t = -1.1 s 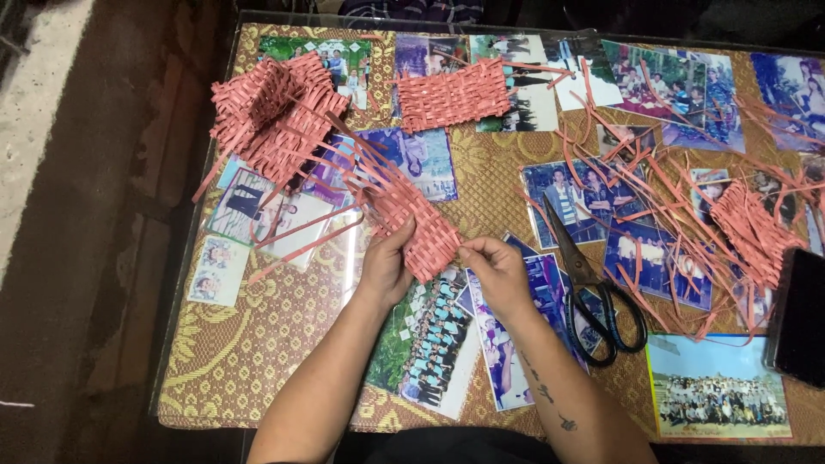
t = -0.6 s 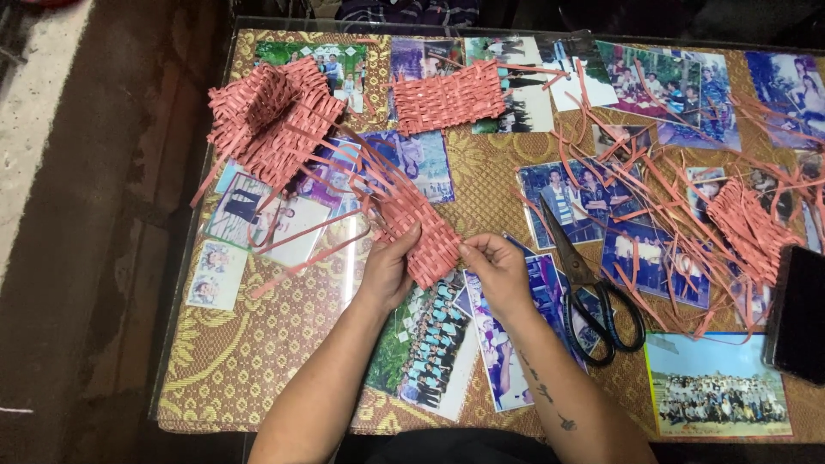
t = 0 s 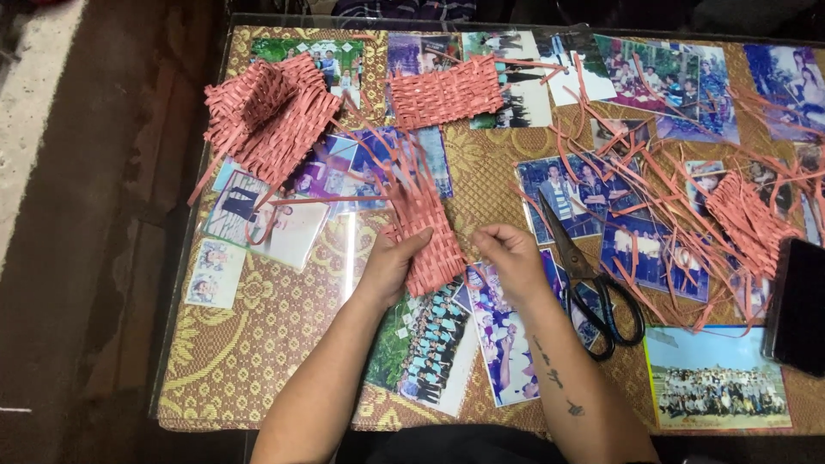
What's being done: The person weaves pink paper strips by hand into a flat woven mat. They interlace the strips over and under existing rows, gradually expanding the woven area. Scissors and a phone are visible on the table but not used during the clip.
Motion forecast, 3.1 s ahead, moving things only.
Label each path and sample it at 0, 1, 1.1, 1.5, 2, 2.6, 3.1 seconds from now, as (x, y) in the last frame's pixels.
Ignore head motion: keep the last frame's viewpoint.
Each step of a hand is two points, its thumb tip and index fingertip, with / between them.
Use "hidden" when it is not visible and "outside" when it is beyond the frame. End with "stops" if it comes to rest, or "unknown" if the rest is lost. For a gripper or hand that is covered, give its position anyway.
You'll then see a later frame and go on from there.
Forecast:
pink woven paper mat with loose strips: (427, 241) (441, 257) (447, 259) (450, 274) (440, 260) (450, 251) (447, 249)
left hand: (432, 227)/(431, 215) (443, 247)/(444, 231) (448, 260)/(449, 244) (456, 263)/(455, 262) (450, 258)/(444, 237) (464, 260)/(464, 247) (461, 262)/(467, 249)
right hand: (469, 236)/(471, 234) (466, 242)/(468, 245) (473, 236)/(473, 242) (489, 235)/(488, 239) (474, 234)/(475, 225) (490, 227)/(490, 227) (490, 231)/(492, 232)

